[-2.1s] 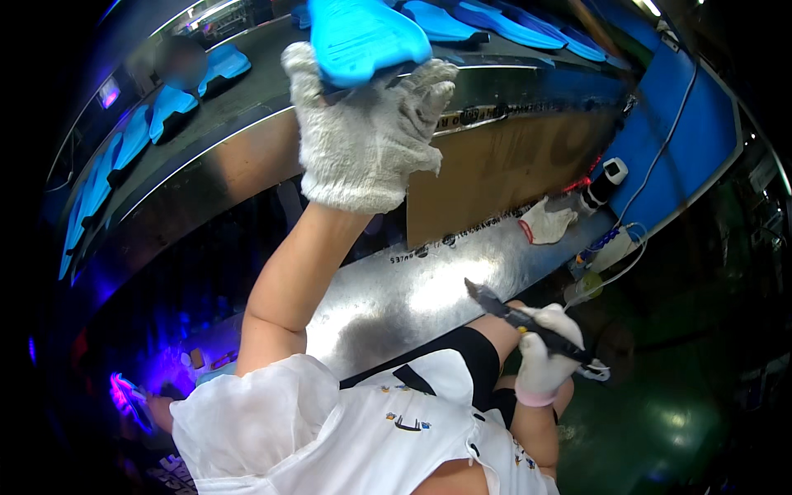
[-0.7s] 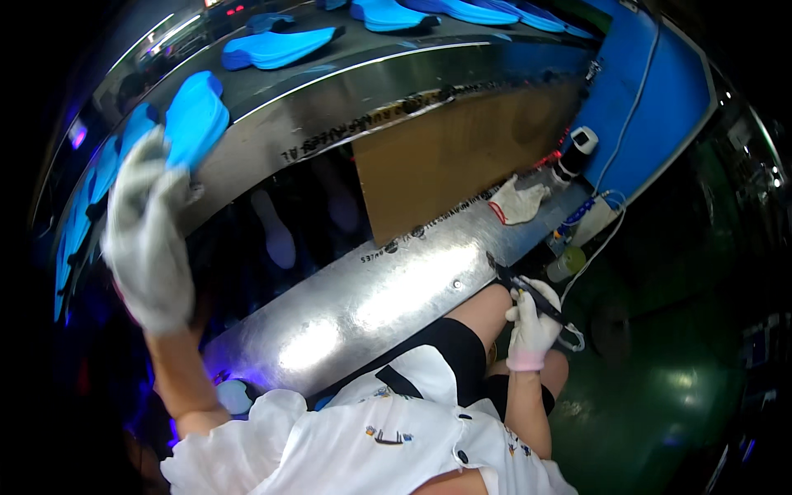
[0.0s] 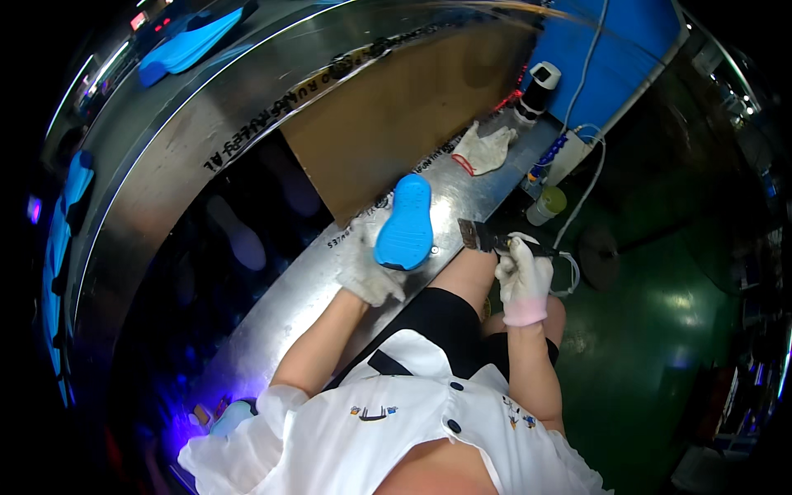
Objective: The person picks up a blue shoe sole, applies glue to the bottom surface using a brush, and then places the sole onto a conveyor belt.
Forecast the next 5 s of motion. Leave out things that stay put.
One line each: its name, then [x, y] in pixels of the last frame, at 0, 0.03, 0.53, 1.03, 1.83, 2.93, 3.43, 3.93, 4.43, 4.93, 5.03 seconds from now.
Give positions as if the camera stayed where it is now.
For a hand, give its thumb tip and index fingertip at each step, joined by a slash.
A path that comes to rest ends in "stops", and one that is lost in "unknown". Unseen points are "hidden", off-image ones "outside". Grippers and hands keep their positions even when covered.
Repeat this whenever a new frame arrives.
black glue brush with hose: [505, 244] [501, 244] [439, 267] [479, 242] [446, 295] [463, 328] [462, 309] [464, 322] [495, 310] [485, 284] [487, 278]
blue shoe sole: [406, 224] [403, 223] [414, 206] [426, 212] [434, 207] [436, 244] [423, 226] [425, 218] [362, 194] [131, 67] [131, 67]
left hand: [355, 222]/[403, 230] [360, 220]/[410, 230] [370, 219]/[423, 209] [364, 235]/[440, 226] [367, 181]/[438, 192] [394, 260]/[429, 217] [366, 176]/[384, 198] [360, 165]/[430, 195] [249, 214]/[376, 190] [95, 155]/[79, 140] [105, 173]/[89, 163]
right hand: [513, 239]/[507, 235] [511, 239]/[504, 236] [428, 261]/[438, 257] [462, 241]/[469, 231] [428, 300]/[434, 284] [452, 319]/[445, 307] [475, 310]/[465, 301] [454, 322]/[446, 307] [476, 321]/[484, 304] [475, 295]/[478, 278] [480, 287]/[486, 266]

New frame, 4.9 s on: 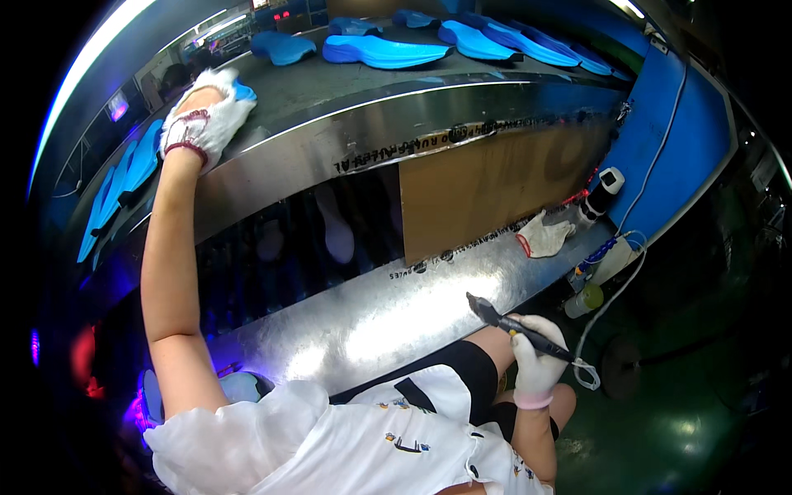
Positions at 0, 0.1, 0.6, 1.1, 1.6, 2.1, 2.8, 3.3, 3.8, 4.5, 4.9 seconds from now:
black glue brush with hose: [522, 330] [524, 327] [552, 317] [548, 317] [498, 297] [538, 302] [503, 327] [479, 361] [469, 367] [496, 358] [520, 356]
blue shoe sole: [196, 111] [198, 109] [404, 221] [458, 274] [481, 280] [492, 279] [479, 266] [490, 302] [481, 311] [473, 292] [489, 276]
left hand: [249, 98]/[234, 76] [245, 118]/[230, 100] [407, 344]/[416, 323] [407, 254]/[455, 270] [444, 267]/[486, 273] [447, 277]/[497, 281] [430, 244]/[495, 261] [469, 254]/[497, 272] [474, 263]/[490, 273] [455, 235]/[480, 249] [444, 221]/[495, 256]
right hand: [512, 338]/[518, 324] [517, 332]/[527, 316] [547, 316]/[555, 311] [557, 315]/[553, 311] [488, 294]/[496, 285] [517, 295]/[525, 289] [491, 324]/[499, 316] [468, 364]/[463, 347] [466, 370]/[462, 355] [492, 366]/[491, 349] [489, 360]/[500, 342]

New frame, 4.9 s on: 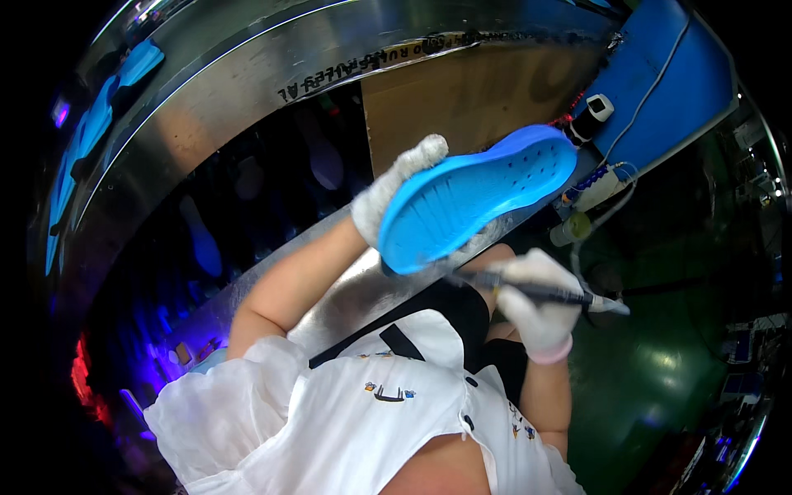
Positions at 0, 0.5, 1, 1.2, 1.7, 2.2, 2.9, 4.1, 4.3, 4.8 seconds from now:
black glue brush with hose: [522, 288] [524, 291] [516, 256] [510, 257] [554, 249] [537, 249] [521, 228] [487, 286] [460, 323] [470, 319]
blue shoe sole: [475, 198] [354, 35] outside stops
blue shoe sole: hidden [78, 107] [83, 113] [84, 115] [421, 190] [439, 207] [479, 212] [488, 231] [484, 244] [481, 246]
left hand: [424, 138]/[483, 176] [217, 24]/[404, 2] [138, 60]/[138, 37] [134, 84]/[119, 76] [424, 296]/[420, 286] [389, 194]/[442, 210] [422, 214]/[479, 221] [442, 187]/[491, 217] [451, 187]/[480, 221] [455, 192]/[478, 206]
right hand: [488, 294]/[500, 273] [515, 303]/[532, 286] [512, 263]/[518, 244] [507, 264]/[514, 245] [545, 248]/[556, 239] [546, 246]/[540, 242] [502, 230]/[513, 224] [472, 292]/[478, 277] [453, 325]/[447, 306] [468, 317]/[469, 302]

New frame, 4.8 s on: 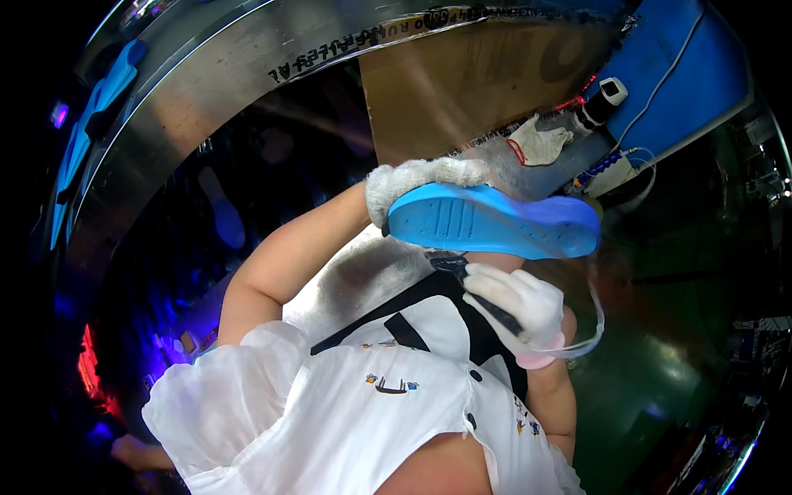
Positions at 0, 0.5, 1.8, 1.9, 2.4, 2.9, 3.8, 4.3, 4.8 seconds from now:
black glue brush with hose: [480, 296] [495, 293] [529, 260] [529, 258] [543, 237] [546, 242] [499, 252] stops
blue shoe sole: [493, 223] [482, 205] outside stops
blue shoe sole: hidden hidden [89, 109] [89, 108] [288, 93] [430, 193] [473, 203] [467, 185] [485, 192]
left hand: [467, 168]/[490, 182] [435, 165]/[471, 161] [116, 103]/[107, 96] [111, 110]/[104, 104] [340, 251]/[331, 235] [376, 173]/[423, 188] [427, 197]/[483, 193] [410, 171]/[492, 178] [422, 136]/[502, 176]
right hand: [478, 293]/[479, 278] [490, 296]/[488, 280] [520, 266]/[527, 249] [520, 265]/[526, 248] [543, 240]/[549, 231] [559, 241]/[553, 236] [479, 248]/[492, 237] [485, 255]/[497, 247] [486, 256]/[495, 242]

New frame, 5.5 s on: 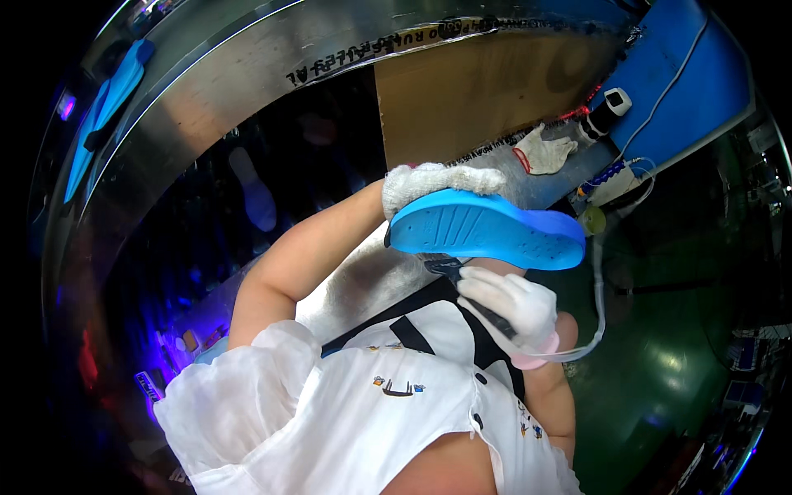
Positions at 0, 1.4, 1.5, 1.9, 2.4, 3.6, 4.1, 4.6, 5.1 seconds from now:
black glue brush with hose: [476, 301] [524, 274] [523, 268] [528, 257] [584, 258] [499, 241] [527, 238] [490, 278] [456, 302]
blue shoe sole: [485, 231] outside stops
blue shoe sole: hidden [94, 95] [94, 95] [102, 91] [448, 218] [492, 203] [490, 198] [488, 187] [488, 236]
left hand: [468, 172]/[476, 185] [260, 25]/[299, 23] [225, 40]/[248, 20] [136, 108]/[123, 105] [453, 287]/[443, 276] [436, 214]/[489, 213] [435, 213]/[490, 210] [407, 187]/[486, 205] [418, 185]/[462, 212]
right hand: [469, 303]/[464, 287] [513, 288]/[522, 266] [517, 286]/[525, 264] [522, 266]/[525, 242] [577, 252]/[578, 239] [495, 230]/[507, 223] [497, 251]/[507, 238] [472, 277]/[481, 264] [432, 306]/[431, 294]

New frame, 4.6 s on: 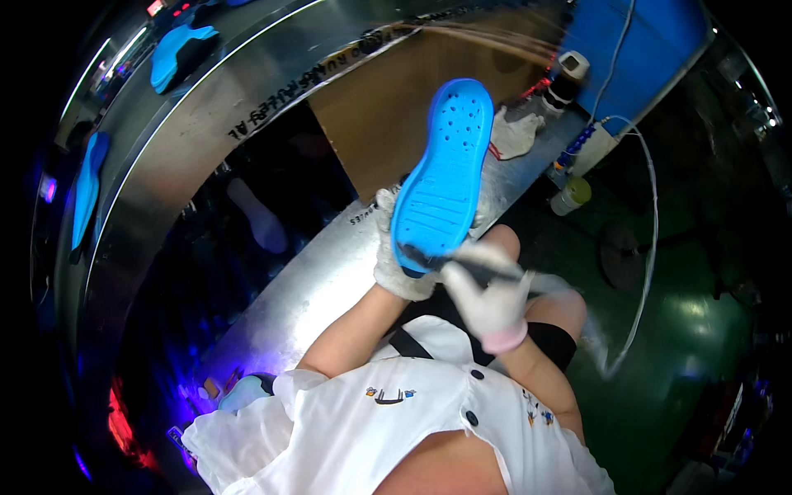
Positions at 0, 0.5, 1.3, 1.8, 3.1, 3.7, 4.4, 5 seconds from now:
black glue brush with hose: [468, 265] [443, 296] [452, 295] [465, 283] [487, 269] [445, 305] [456, 293] [487, 266]
blue shoe sole: [443, 177] [458, 225] [449, 227] [446, 231] [418, 214] [424, 199] hidden hidden
left hand: [372, 197]/[453, 196] [381, 192]/[433, 209] [384, 194]/[417, 214] [386, 196]/[414, 212] [366, 164]/[405, 189] [368, 149]/[429, 169] unknown
right hand: [450, 268]/[455, 253] [419, 304]/[415, 293] [430, 295]/[425, 281] [442, 292]/[435, 275] [479, 283]/[472, 263] [440, 304]/[433, 288] [442, 310]/[450, 282] [464, 268]/[471, 245]

